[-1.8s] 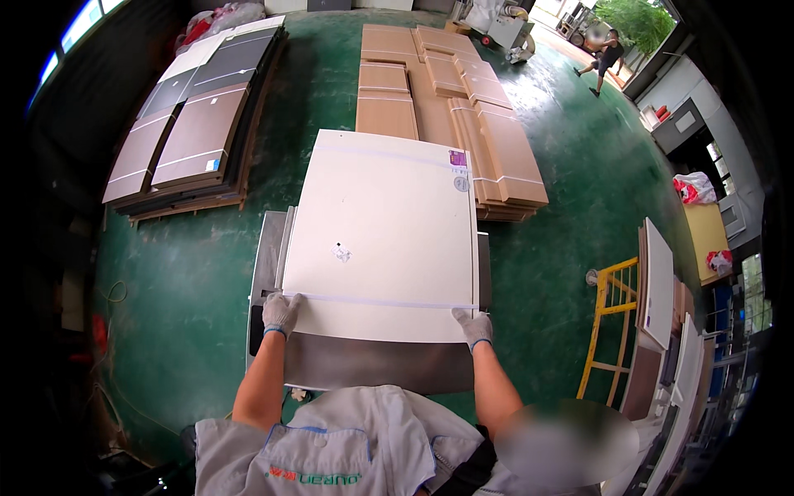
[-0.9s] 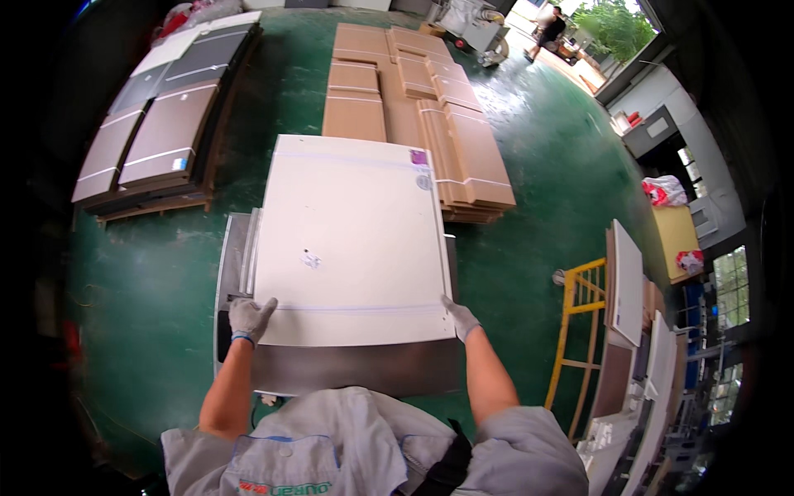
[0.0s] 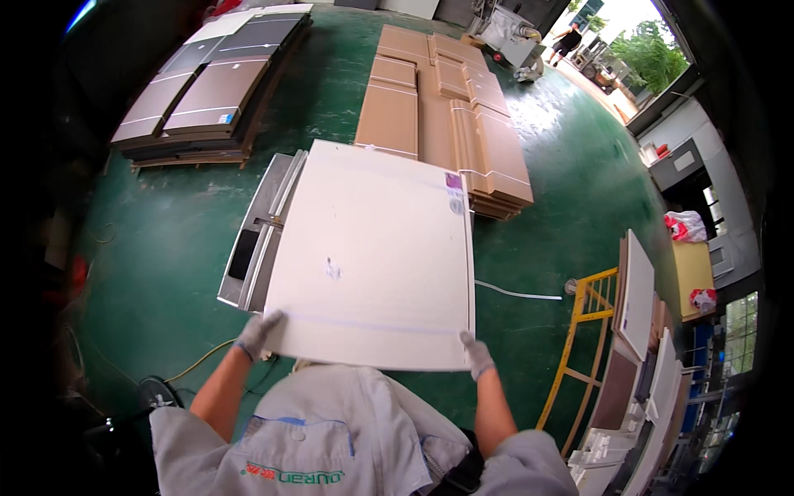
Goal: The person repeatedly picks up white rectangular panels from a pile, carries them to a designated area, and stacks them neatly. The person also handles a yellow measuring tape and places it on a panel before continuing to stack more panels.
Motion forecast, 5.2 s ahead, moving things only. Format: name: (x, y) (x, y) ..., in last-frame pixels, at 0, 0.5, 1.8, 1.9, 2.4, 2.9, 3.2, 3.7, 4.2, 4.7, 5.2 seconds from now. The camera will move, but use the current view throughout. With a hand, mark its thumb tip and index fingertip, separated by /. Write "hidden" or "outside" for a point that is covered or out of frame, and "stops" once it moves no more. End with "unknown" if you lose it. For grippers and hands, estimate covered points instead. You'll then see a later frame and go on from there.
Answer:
strapped bundle of white panels with purple label: (375, 254) (375, 337) (97, 255) (88, 243) (44, 205) (48, 147) (58, 112) (92, 70) (131, 27) (168, 2) outside
left hand: (280, 313)/(287, 317) (274, 367)/(281, 368) (75, 334)/(85, 323) (68, 325)/(78, 315) (43, 297)/(48, 290) (30, 213)/(36, 211) (36, 164)/(41, 164) (65, 108)/(70, 109) (101, 58)/(106, 58) (141, 17)/(146, 20) outside/(178, 1)
right hand: (462, 332)/(457, 343) (466, 384)/(452, 387) (171, 307)/(184, 271) (152, 267)/(163, 240) (80, 147)/(88, 155) (75, 117)/(81, 126) (82, 88)/(87, 96) (113, 62)/(117, 69) (145, 22)/(148, 27) (178, 2)/(178, 9) outside

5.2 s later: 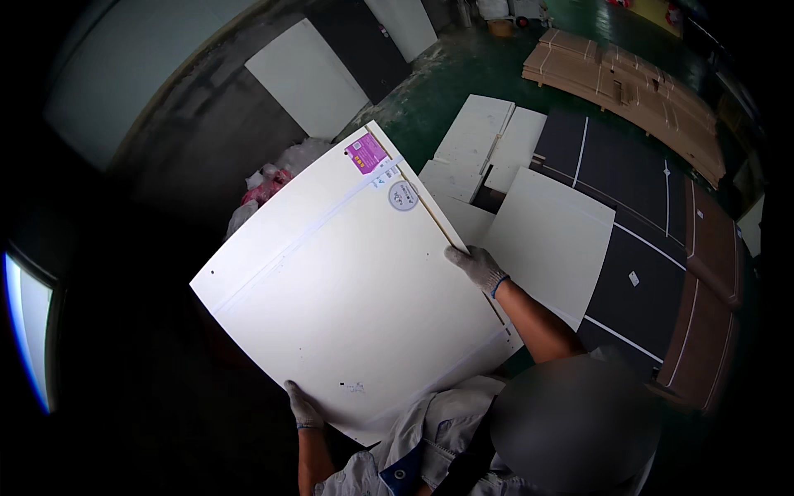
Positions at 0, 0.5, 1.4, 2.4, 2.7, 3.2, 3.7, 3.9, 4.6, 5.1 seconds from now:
strapped bundle of white panels with purple label: (357, 285) (383, 242) (439, 210) (440, 213) stops
left hand: (286, 378)/(298, 364) (324, 261)/(325, 264) (391, 210)/(388, 212) (355, 278)/(349, 283) (346, 302)/(344, 311) (362, 319)/(355, 322) (403, 321)/(396, 322) (387, 324)/(384, 326) (367, 249)/(357, 247) (375, 213)/(375, 222)
right hand: (444, 242)/(447, 245) (445, 241)/(452, 252) (452, 256)/(472, 259) (430, 315)/(449, 320) (417, 343)/(433, 345) (416, 415)/(431, 419) (445, 429)/(456, 428) (442, 426)/(457, 428) (446, 347)/(456, 355) (503, 311)/(496, 322)

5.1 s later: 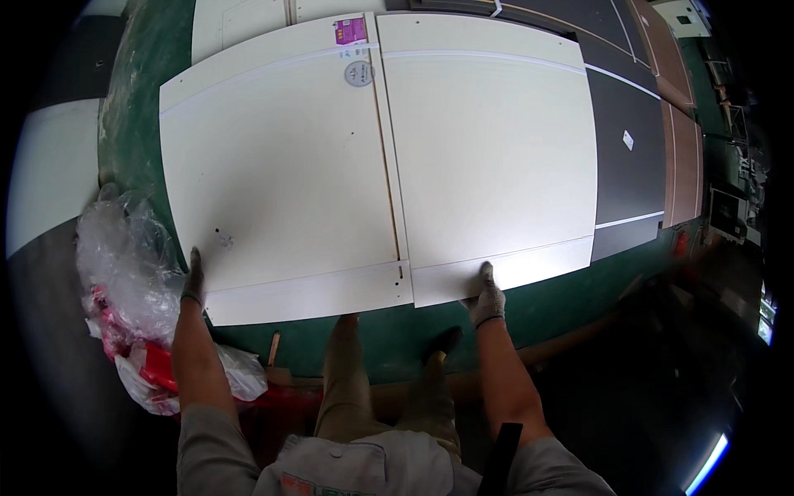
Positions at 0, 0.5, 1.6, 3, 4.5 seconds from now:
strapped bundle of white panels with purple label: (285, 167) (286, 193) (294, 211) (757, 243) (757, 243)
left hand: (193, 252)/(205, 253) (201, 247)/(213, 249) (204, 270)/(194, 259) (654, 236)/(641, 227) (719, 186)/(716, 191)
right hand: (488, 264)/(477, 271) (413, 290)/(405, 283) (390, 301)/(387, 303) (566, 415)/(562, 417) (712, 271)/(710, 272)

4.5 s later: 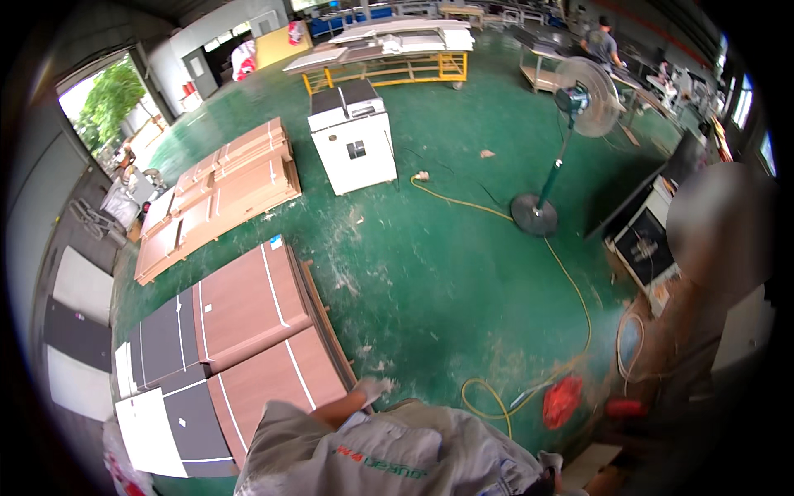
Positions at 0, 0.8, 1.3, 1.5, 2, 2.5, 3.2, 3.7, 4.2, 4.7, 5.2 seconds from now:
white panel with yellow tape: (418, 42) (418, 42) (418, 42) (418, 42) (418, 42) (418, 42) (418, 42) (433, 48) stops
left hand: (390, 377)/(393, 385) (430, 198)/(427, 207) (426, 196)/(424, 201) (429, 165)/(426, 170) (432, 95)/(431, 96) (420, 107)/(420, 110) (420, 55)/(420, 57) (418, 56)/(419, 58) (422, 57)/(423, 61) (420, 58)/(418, 62) (417, 56)/(417, 59)
right hand: (542, 457)/(542, 459) (542, 305)/(545, 306) (524, 156)/(526, 156) (514, 136)/(515, 138) (510, 126)/(512, 129) (472, 74)/(472, 76) (466, 71)/(466, 72) (459, 58)/(460, 60) (466, 59)/(468, 63) (459, 56)/(460, 61) (450, 50)/(451, 54)

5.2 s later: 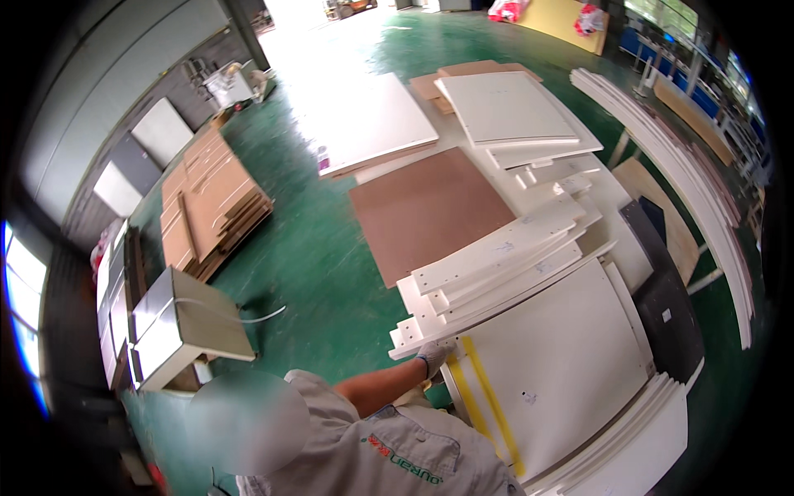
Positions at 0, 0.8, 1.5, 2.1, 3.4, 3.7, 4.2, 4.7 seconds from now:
white panel with yellow tape: (546, 372) (455, 317) (297, 235) (315, 197) (377, 150) (352, 117) stops
white grooved panel: (506, 107) (506, 107) (506, 107) (506, 107) (506, 107) (501, 105) (433, 171) (403, 222)
left hand: (454, 344)/(454, 342) (328, 322)/(331, 325) (240, 296)/(245, 302) (258, 247)/(264, 251) (301, 174)/(295, 167) (356, 160)/(359, 158) (385, 176)/(396, 175) (385, 211)/(388, 223)
right hand: (545, 438)/(538, 436) (480, 342)/(480, 342) (405, 246)/(409, 253) (400, 216)/(403, 229) (421, 180)/(416, 192) (495, 152)/(488, 155) (405, 244)/(420, 245) (347, 279)/(354, 284)

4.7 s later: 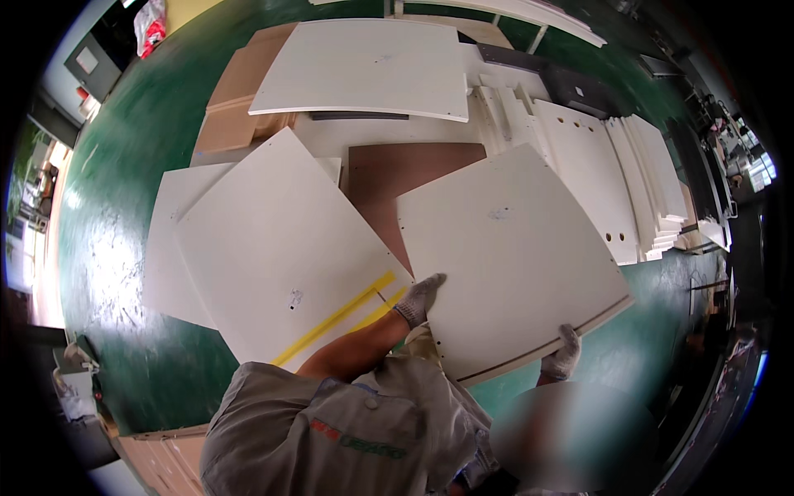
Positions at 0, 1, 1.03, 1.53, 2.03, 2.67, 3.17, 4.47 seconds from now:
white grooved panel: (509, 254) (475, 223) (475, 222) (450, 238) (441, 235) (453, 227) stops
larger white grooved panel: (366, 68) (366, 68) (366, 68) (366, 68) (366, 68) (366, 68) (382, 118) (245, 276)
left hand: (435, 274)/(446, 276) (337, 315)/(352, 312) (334, 320)/(348, 316) (332, 338)/(351, 339) (375, 310)/(389, 315) (341, 333)/(350, 340) (333, 200)/(350, 205) (216, 364)/(235, 367)
right hand: (564, 327)/(567, 321) (516, 271)/(519, 268) (515, 272)/(518, 269) (457, 318)/(461, 310) (464, 303)/(459, 302) (471, 141)/(468, 157) (413, 234)/(412, 236) (351, 286)/(362, 282)

